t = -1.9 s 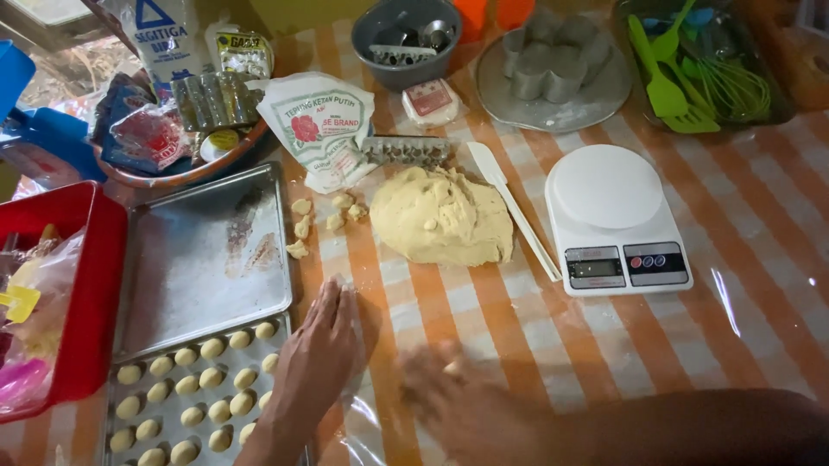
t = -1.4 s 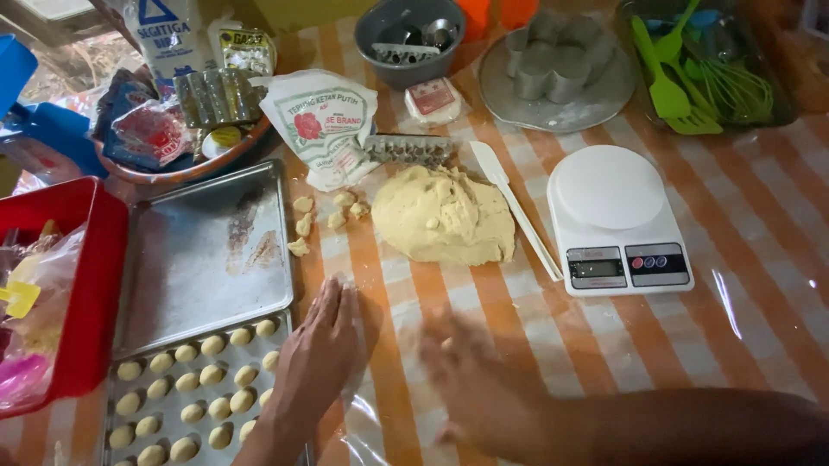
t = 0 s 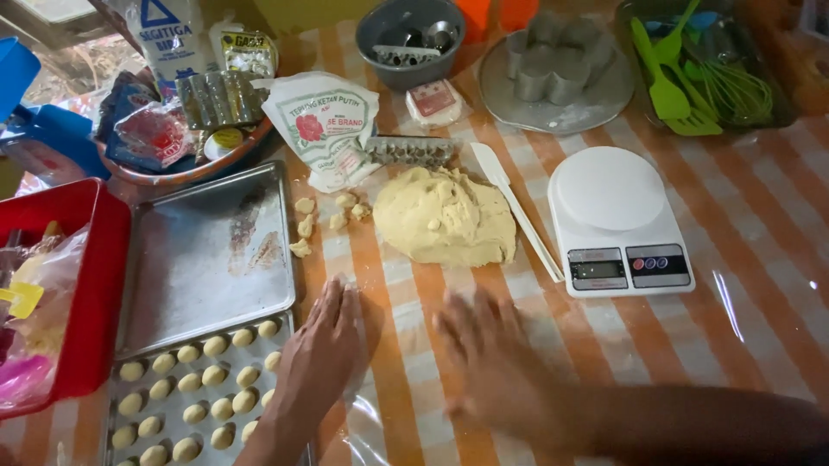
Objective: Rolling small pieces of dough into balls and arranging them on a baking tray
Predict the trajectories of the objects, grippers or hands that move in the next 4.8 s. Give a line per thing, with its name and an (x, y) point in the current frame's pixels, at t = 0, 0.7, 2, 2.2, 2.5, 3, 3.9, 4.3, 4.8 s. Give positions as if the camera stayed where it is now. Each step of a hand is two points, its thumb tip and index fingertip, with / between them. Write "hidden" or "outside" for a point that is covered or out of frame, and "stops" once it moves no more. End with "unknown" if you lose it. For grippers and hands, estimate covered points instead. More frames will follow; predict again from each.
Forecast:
small dough ball: hidden hidden hidden hidden hidden hidden (438, 329) (438, 329) (429, 347)
left hand: (336, 331)/(346, 288) (336, 328)/(345, 288) (340, 332)/(347, 287) (333, 326)/(345, 288) (336, 331)/(346, 287) (337, 329)/(345, 287) (342, 328)/(352, 289) (399, 333)/(411, 312) (441, 336)/(444, 320)
right hand: (437, 408)/(432, 315) outside/(371, 391) (427, 424)/(428, 325) (410, 396)/(381, 323) (429, 451)/(405, 349) (411, 444)/(391, 354) (461, 373)/(424, 269) (464, 371)/(417, 274) (465, 369)/(417, 276)

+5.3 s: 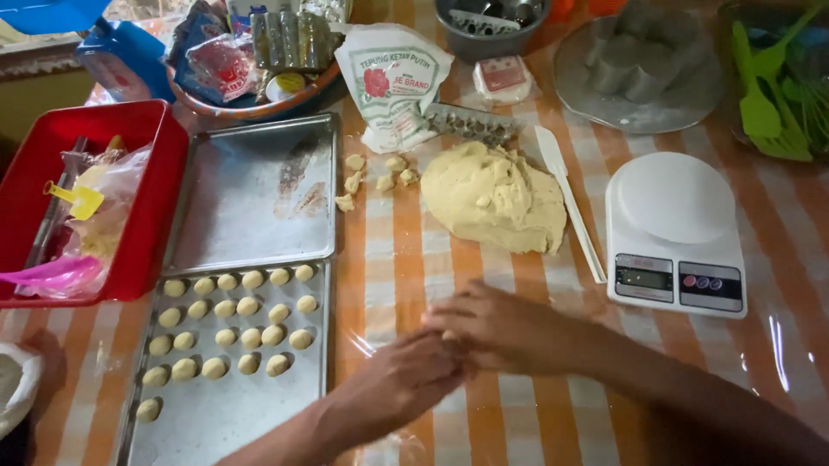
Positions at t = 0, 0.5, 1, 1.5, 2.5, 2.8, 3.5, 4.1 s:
small dough ball: (451, 338) (215, 399) hidden hidden hidden hidden hidden hidden
left hand: (464, 382)/(474, 368) (227, 435)/(214, 385) (195, 407)/(187, 398) (291, 294)/(284, 271) (388, 268)/(396, 252) (387, 319)/(410, 292) (398, 303)/(416, 278) (377, 276)/(401, 255)
right hand: (453, 356)/(421, 330) (455, 338)/(450, 328) (449, 331)/(447, 332) (390, 268)/(382, 256) (450, 299)/(450, 298) (483, 330)/(470, 318) (493, 324)/(464, 306) (506, 321)/(459, 290)

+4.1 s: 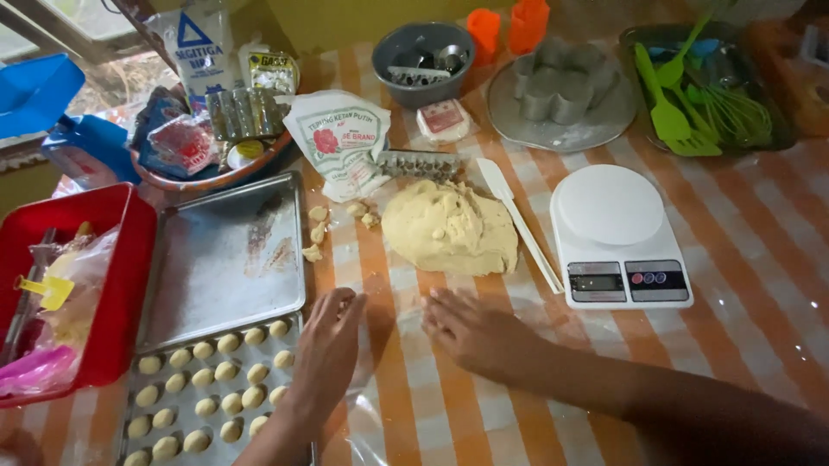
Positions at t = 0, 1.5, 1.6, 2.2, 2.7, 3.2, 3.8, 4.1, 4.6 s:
left hand: (344, 321)/(364, 297) (352, 344)/(368, 300) (356, 335)/(368, 301) stops
right hand: (476, 344)/(425, 322) (430, 378)/(419, 303) (444, 374)/(438, 305) (429, 432)/(400, 355) (429, 381)/(412, 308) (439, 367)/(437, 294) (433, 419)/(415, 356) (445, 374)/(435, 313) (429, 411)/(409, 356)

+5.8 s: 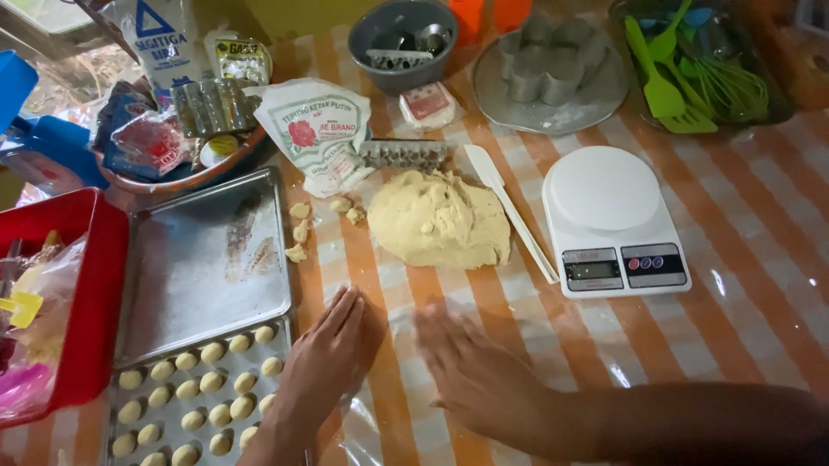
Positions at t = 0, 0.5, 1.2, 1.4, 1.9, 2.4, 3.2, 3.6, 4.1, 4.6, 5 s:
left hand: (344, 340)/(360, 298) (342, 338)/(361, 298) (340, 337)/(361, 298) (341, 337)/(360, 298) (339, 338)/(362, 298) (342, 340)/(359, 300) (344, 339)/(359, 297) (341, 332)/(358, 299) (333, 336)/(351, 297) (336, 325)/(337, 331) (326, 338)/(346, 301)
right hand: (428, 405)/(412, 333) (427, 443)/(396, 360) (424, 377)/(419, 293) (421, 434)/(379, 339) (417, 375)/(406, 283) (430, 359)/(420, 293) (426, 373)/(415, 305) (419, 374)/(410, 302) (441, 355)/(439, 292) (436, 411)/(424, 323) (438, 378)/(430, 305)

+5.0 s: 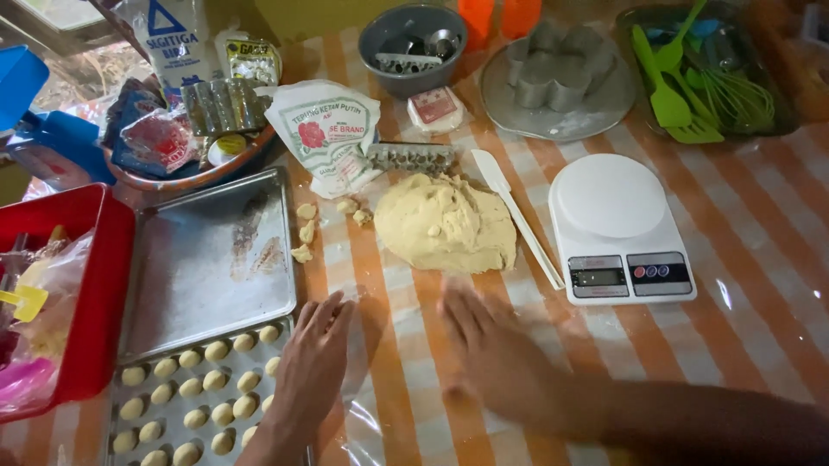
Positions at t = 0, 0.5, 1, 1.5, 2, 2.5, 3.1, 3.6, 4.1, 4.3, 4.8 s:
small dough piece: hidden hidden hidden hidden hidden hidden hidden (453, 325) (438, 303) (433, 306) (453, 294)
right hand: (442, 381)/(436, 308) (458, 388)/(417, 350) (426, 433)/(396, 364) (433, 402)/(397, 346) (426, 369)/(423, 298) (436, 369)/(440, 291) (435, 435)/(399, 369) (456, 398)/(436, 358) (440, 391)/(426, 325) (435, 397)/(421, 337) (445, 372)/(414, 338)

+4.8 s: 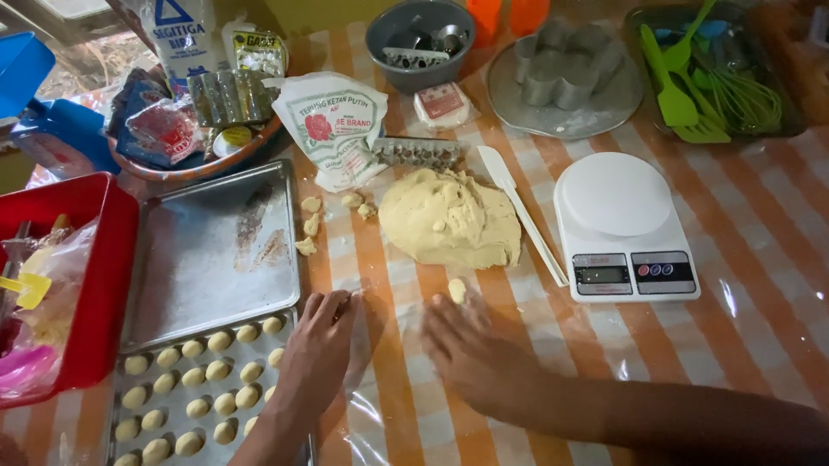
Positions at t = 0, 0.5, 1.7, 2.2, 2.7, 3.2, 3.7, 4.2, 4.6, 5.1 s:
small dough piece: (457, 290) hidden hidden hidden (440, 329) hidden hidden hidden hidden hidden
left hand: (339, 331)/(355, 302) (343, 330)/(356, 300) (339, 326)/(355, 297) (341, 327)/(352, 308) (356, 315)/(347, 322) (336, 324)/(349, 293) (334, 326)/(351, 294) (328, 332)/(349, 292) (333, 327)/(347, 290) (344, 323)/(347, 289)
right hand: (448, 368)/(417, 333) (440, 363)/(417, 353) (450, 353)/(414, 336) (440, 346)/(447, 337) (448, 334)/(460, 334) (442, 334)/(427, 322) (444, 335)/(445, 331) (438, 345)/(446, 340) (440, 340)/(444, 335) (456, 332)/(438, 316)

